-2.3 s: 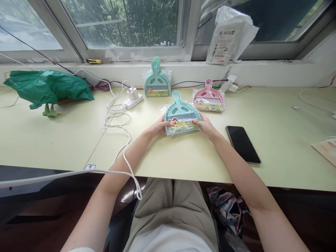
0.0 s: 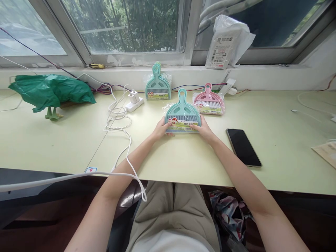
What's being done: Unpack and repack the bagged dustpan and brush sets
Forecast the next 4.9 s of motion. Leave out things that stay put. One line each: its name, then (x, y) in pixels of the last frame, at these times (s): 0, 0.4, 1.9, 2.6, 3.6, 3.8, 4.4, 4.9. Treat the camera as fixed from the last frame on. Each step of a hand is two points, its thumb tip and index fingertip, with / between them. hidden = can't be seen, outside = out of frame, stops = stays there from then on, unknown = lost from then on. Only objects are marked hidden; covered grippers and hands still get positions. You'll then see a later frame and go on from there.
bagged teal dustpan and brush set: (182, 116) (181, 116) (191, 114) (206, 103) (209, 99) (209, 99) (210, 99) (210, 102)
teal dustpan: (158, 85) (158, 85) (158, 85) (158, 85) (155, 85) (156, 86) (161, 100) (169, 113)
small teal hand brush: (158, 84) (158, 84) (158, 84) (158, 84) (155, 83) (156, 85) (161, 99) (169, 111)
colorful paper label: (158, 95) (158, 95) (158, 95) (158, 95) (156, 95) (157, 96) (164, 108) (172, 119)
clear plastic bag: (158, 87) (158, 87) (158, 87) (158, 87) (155, 86) (156, 87) (161, 101) (170, 114)
left hand: (174, 122)/(173, 119) (173, 121)/(171, 119) (172, 121)/(170, 116) (173, 129)/(175, 129) (152, 100)/(145, 92) (152, 99)/(146, 94) (156, 105)/(156, 106) (162, 115)/(162, 118)
right hand: (189, 125)/(193, 114) (193, 123)/(192, 114) (203, 120)/(204, 111) (218, 110)/(222, 106) (222, 106)/(225, 102) (222, 106)/(226, 103) (222, 107)/(225, 103) (221, 108)/(228, 103)

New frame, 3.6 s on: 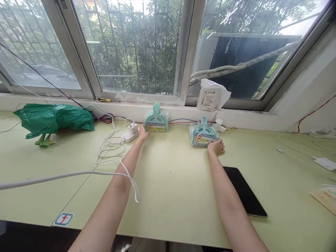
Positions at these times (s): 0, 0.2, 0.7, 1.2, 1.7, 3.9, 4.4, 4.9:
bagged teal dustpan and brush set: (204, 134) (204, 135) (205, 135) (205, 138) (206, 140) hidden (204, 141) (188, 124)
stack of bagged pink and teal dustpan sets: hidden hidden hidden hidden hidden hidden (197, 134) (185, 118)
teal dustpan: (156, 120) (157, 122) (160, 134) (168, 148) (169, 147) (170, 149) (169, 152) (168, 148)
small teal hand brush: (156, 119) (157, 120) (160, 133) (167, 145) (168, 146) (169, 147) (169, 150) (168, 146)
colorful paper label: (156, 128) (157, 129) (163, 141) (170, 153) (171, 154) (171, 156) (169, 159) (169, 155)
clear plastic bag: (156, 121) (157, 122) (160, 135) (168, 148) (169, 148) (170, 150) (169, 153) (168, 149)
left hand: (151, 132)/(145, 124) (151, 131)/(147, 127) (155, 137)/(154, 138) (160, 148)/(160, 150) (162, 148)/(161, 150) (163, 148)/(162, 150) stops
right hand: (216, 142)/(219, 139) (217, 142)/(219, 139) (216, 143)/(219, 140) (216, 144)/(222, 140) (203, 147)/(201, 151) unknown

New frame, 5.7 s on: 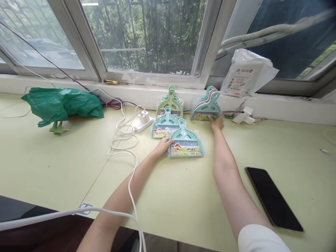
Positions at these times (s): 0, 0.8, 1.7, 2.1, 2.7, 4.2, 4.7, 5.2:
teal dustpan: (185, 142) (185, 142) (185, 142) (185, 141) (195, 147) (196, 153) (206, 148) (197, 154)
small teal hand brush: (185, 140) (184, 140) (184, 140) (185, 139) (194, 144) (193, 151) (203, 145) (195, 152)
colorful paper label: (186, 150) (187, 152) (188, 152) (188, 153) (209, 171) (223, 172) (229, 164) (222, 169)
clear plastic bag: (185, 143) (188, 146) (187, 145) (189, 146) (210, 165) (204, 176) (156, 147) (163, 174)
left hand: (176, 139)/(177, 140) (175, 139)/(176, 139) (176, 139)/(176, 139) (175, 138)/(176, 139) (186, 147)/(186, 141) (177, 147)/(177, 151) (141, 140)/(137, 131) (188, 156)/(188, 154)
right hand: (209, 116)/(220, 114) (212, 118)/(219, 116) (213, 122)/(216, 111) (209, 129)/(204, 123) (196, 167)/(191, 168) (210, 158)/(210, 151) (216, 154)/(217, 150) (210, 157)/(209, 152)

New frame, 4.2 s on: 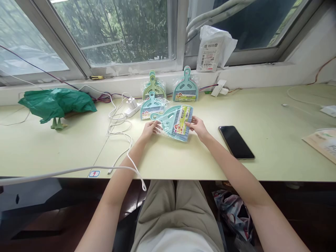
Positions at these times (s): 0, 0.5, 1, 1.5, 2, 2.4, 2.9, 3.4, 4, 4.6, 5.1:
teal dustpan: (175, 122) (183, 117) (175, 122) (175, 127) (174, 132) (176, 133) (177, 140) (177, 142) (174, 137) (171, 135) (171, 135)
small teal hand brush: (173, 121) (181, 116) (173, 121) (173, 126) (173, 130) (175, 132) (175, 138) (177, 136) (200, 124) (197, 133) (197, 133)
colorful paper label: (183, 120) (190, 117) (183, 119) (189, 116) (215, 119) stops
clear plastic bag: (168, 124) (138, 118) (136, 126) stops
left hand: (159, 120)/(161, 125) (130, 121)/(125, 114) (167, 124)/(170, 125) unknown
right hand: (185, 123)/(186, 119) (191, 120)/(193, 118) (185, 122)/(186, 120) (191, 117)/(192, 124) (217, 114)/(211, 117) (201, 116)/(200, 117) (179, 128)/(178, 131) (179, 127)/(179, 131) (198, 114)/(197, 120) (196, 124)/(197, 126) (193, 127)/(197, 126)

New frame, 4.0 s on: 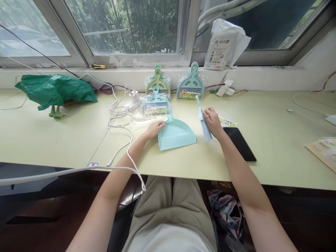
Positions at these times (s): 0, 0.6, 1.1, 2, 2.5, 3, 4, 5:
teal dustpan: (176, 134) (172, 132) (172, 132) (180, 133) (190, 131) stops
small teal hand brush: (204, 123) (200, 132) (200, 133) (191, 133) stops
left hand: (165, 124)/(165, 129) (161, 124)/(163, 122) (160, 120)/(158, 125) (172, 130)/(167, 136) (174, 136)/(178, 137) (171, 131)/(174, 129) (170, 132)/(174, 130) (172, 132)/(177, 130)
right hand: (203, 113)/(201, 119) (199, 123)/(200, 125) (196, 126)/(199, 125) (188, 125)/(190, 125) (184, 130)/(184, 128) stops

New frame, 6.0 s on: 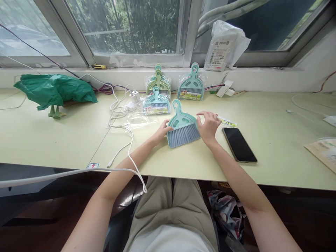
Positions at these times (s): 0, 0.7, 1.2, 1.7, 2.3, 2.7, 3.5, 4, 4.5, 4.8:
teal dustpan: (182, 129) (169, 119) (171, 119) (178, 121) (175, 117) (177, 117) stops
small teal hand brush: (182, 127) (168, 118) (170, 117) (175, 119) (173, 115) (174, 115) stops
colorful paper label: (227, 122) (196, 121) (198, 117) (181, 118) (179, 120) (180, 121) (183, 124) stops
left hand: (173, 128)/(174, 123) (164, 121)/(161, 115) (168, 122)/(163, 115) (174, 126)/(172, 118) (171, 126)/(168, 114) (172, 127)/(168, 114) (173, 126)/(170, 113) (171, 124)/(169, 112) (174, 128)/(169, 112) (174, 128)/(169, 112)
right hand: (199, 117)/(197, 116) (192, 124)/(194, 119) (195, 119)/(197, 116) (178, 127)/(176, 118) (177, 129)/(174, 121) (187, 120)/(191, 113) (183, 123)/(184, 122) (184, 123)/(184, 121) (184, 123)/(184, 121) (186, 120)/(184, 121)

